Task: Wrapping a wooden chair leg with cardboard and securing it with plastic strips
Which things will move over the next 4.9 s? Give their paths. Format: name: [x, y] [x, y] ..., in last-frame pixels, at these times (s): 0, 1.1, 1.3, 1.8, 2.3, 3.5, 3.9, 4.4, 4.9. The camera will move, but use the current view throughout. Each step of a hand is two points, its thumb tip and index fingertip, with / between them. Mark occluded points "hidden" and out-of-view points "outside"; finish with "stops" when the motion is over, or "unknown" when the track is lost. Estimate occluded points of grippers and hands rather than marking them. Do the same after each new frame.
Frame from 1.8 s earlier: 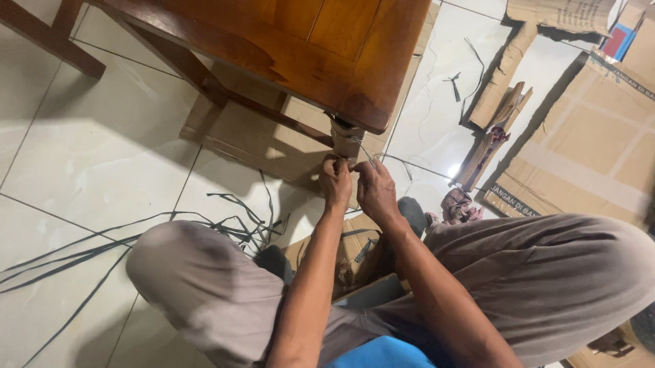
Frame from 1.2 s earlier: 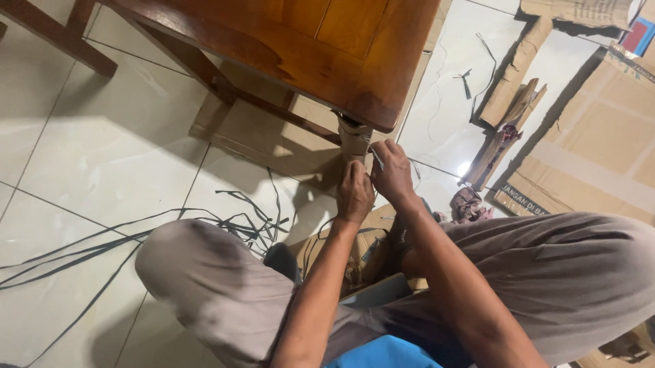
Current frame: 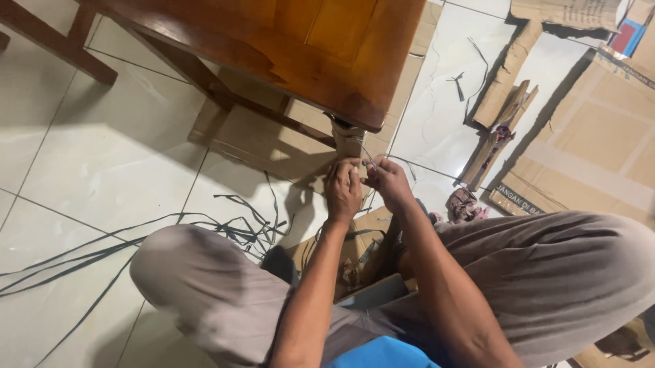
left hand: [353, 167]/[357, 173] [353, 165]/[356, 169] [360, 165]/[360, 169] [356, 165]/[357, 165] [354, 162]/[354, 163] [349, 165]/[357, 163] stops
right hand: [369, 163]/[368, 166] [357, 169]/[356, 167] [358, 166]/[359, 167] [360, 164]/[358, 160] [360, 165]/[361, 162] [360, 162]/[358, 157] [363, 157]/[361, 160] [364, 154]/[361, 158] [357, 165]/[360, 160]

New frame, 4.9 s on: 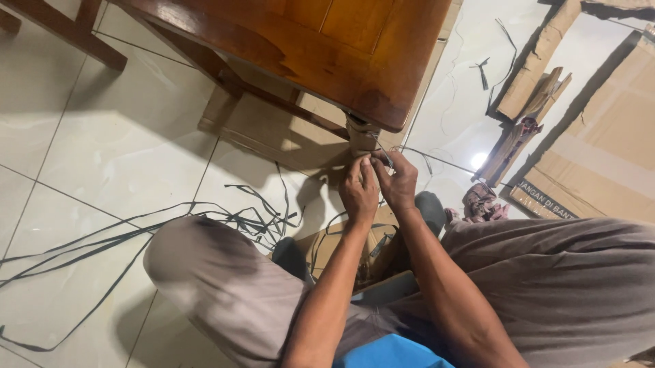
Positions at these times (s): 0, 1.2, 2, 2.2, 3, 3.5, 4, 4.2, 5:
left hand: [367, 161]/[374, 157] [370, 156]/[369, 156] [363, 156]/[364, 156] [362, 157]/[364, 156] [356, 153]/[346, 146] [389, 133]/[356, 112] [393, 127]/[378, 112] [399, 117]/[372, 119] [325, 181]/[322, 175]
right hand: [370, 160]/[373, 154] [372, 160]/[372, 157] [378, 155]/[378, 156] [383, 151]/[382, 154] [399, 145]/[396, 140] [368, 172]/[373, 149] [372, 175]/[375, 142] [370, 182]/[375, 157] [364, 201]/[358, 194]

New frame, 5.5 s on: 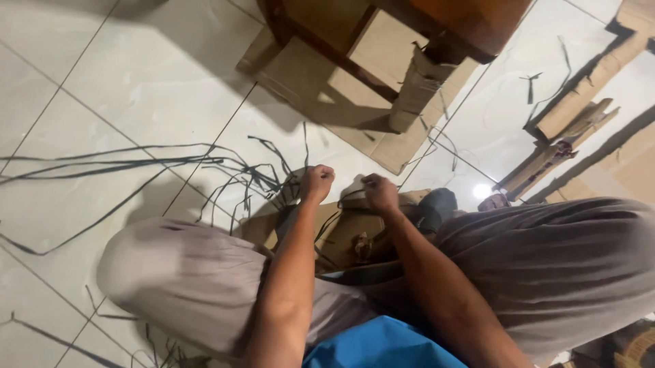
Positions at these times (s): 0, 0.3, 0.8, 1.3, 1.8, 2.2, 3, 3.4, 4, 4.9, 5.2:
flat black plastic strip: [348, 194] [369, 187] [375, 191] [351, 141] hidden hidden hidden hidden hidden hidden hidden
thin split dark plastic strip: hidden hidden hidden hidden hidden [314, 151] [350, 150] [353, 143] [344, 139] [355, 156] [357, 158]
left hand: [332, 175]/[333, 172] [341, 181]/[344, 181] [358, 168]/[359, 169] [351, 137]/[348, 137] [333, 151]/[327, 147] [311, 176]/[311, 176] [357, 162]/[352, 160] [306, 147]/[302, 147] [305, 164]/[303, 165] [352, 157]/[346, 155] [338, 147]/[336, 146]
right hand: [366, 187]/[362, 181] [405, 160]/[406, 158] [425, 159]/[425, 158] [373, 162]/[369, 164] [357, 236]/[361, 235] [344, 213]/[351, 218] [363, 168]/[365, 158] [370, 159]/[372, 166] [358, 157]/[360, 162] [362, 169]/[363, 174] [373, 166]/[377, 174]

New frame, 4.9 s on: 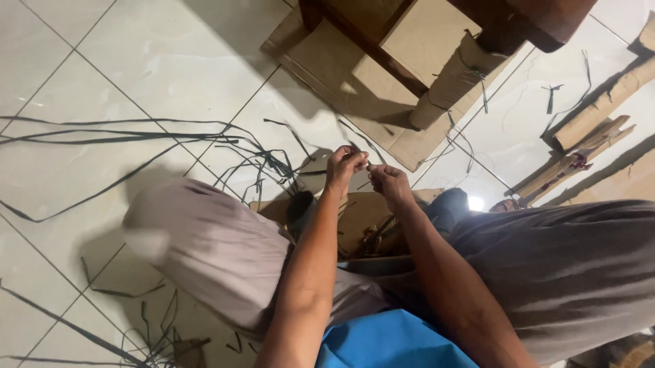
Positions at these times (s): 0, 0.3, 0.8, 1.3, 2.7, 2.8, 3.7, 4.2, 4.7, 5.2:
thin split dark plastic strip: [366, 153] [369, 156] [393, 155] [399, 158] [437, 148] [448, 150] [438, 139] [433, 146] [431, 146] [445, 134]
left hand: [364, 154]/[357, 152] [350, 143]/[348, 141] [346, 136]/[343, 136] [359, 137]/[358, 140] [398, 132]/[393, 126] [403, 133]/[399, 127] [413, 134]/[406, 134] [404, 132]/[406, 126] [396, 128]/[394, 128] [411, 127]/[409, 123]
right hand: [372, 167]/[373, 172] [384, 165]/[387, 173] [435, 160]/[430, 171] [449, 159]/[443, 166] [441, 165]/[435, 171] [449, 168]/[442, 171] [448, 127]/[446, 132] [429, 138]/[434, 136] [426, 146]/[429, 148] [456, 140]/[449, 139]

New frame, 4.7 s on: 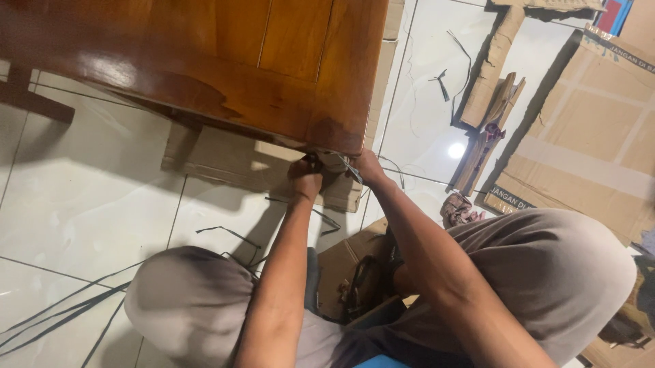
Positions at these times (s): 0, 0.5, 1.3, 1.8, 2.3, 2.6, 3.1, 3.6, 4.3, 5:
thin split dark plastic strip: [352, 170] [354, 158] [354, 164] [350, 177] [347, 182] [349, 186] [355, 205] [361, 200] stops
left hand: [314, 166]/[314, 165] [324, 162]/[321, 158] [339, 177]/[338, 176] [350, 174]/[346, 178] [348, 178]/[345, 181] [327, 176]/[327, 181] [346, 196]/[343, 185] [319, 213]/[328, 202] [308, 217]/[314, 218] [333, 205]/[337, 203]
right hand: [344, 174]/[349, 175] [361, 166]/[355, 167] [352, 178]/[354, 176] [343, 182]/[347, 183] [346, 187]/[348, 189] [351, 194]/[354, 196] [340, 256]/[336, 248] [355, 253]/[354, 251] [344, 228]/[347, 226] [349, 221]/[350, 216]

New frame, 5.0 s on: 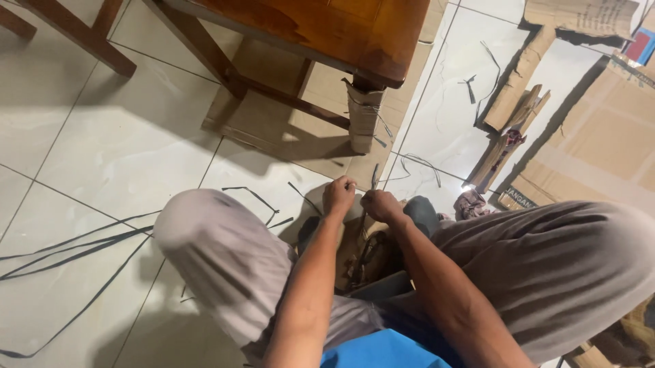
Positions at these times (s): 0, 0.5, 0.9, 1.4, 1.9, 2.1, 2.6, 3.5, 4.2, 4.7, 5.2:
thin dark plastic strip: [358, 191] [348, 179] [317, 205] [288, 230] [295, 220] [294, 220] [286, 227] [280, 233] [279, 227] [296, 200] [338, 181]
left hand: [351, 186]/[354, 185] [349, 164]/[350, 161] [312, 200]/[313, 196] [275, 238]/[276, 234] [263, 250]/[252, 251] [259, 256]/[249, 253] [249, 250]/[244, 247] [276, 238]/[270, 230] [269, 224]/[275, 224] [270, 197]/[271, 197] [335, 174]/[337, 177]
right hand: [363, 204]/[364, 201] [354, 193]/[351, 196] [320, 209]/[317, 214] [301, 228]/[301, 230] [309, 226]/[309, 223] [306, 224]/[308, 223] [295, 227]/[298, 226] [278, 228]/[286, 235] [281, 228]/[285, 230] [328, 204]/[329, 204] [352, 187]/[347, 171]

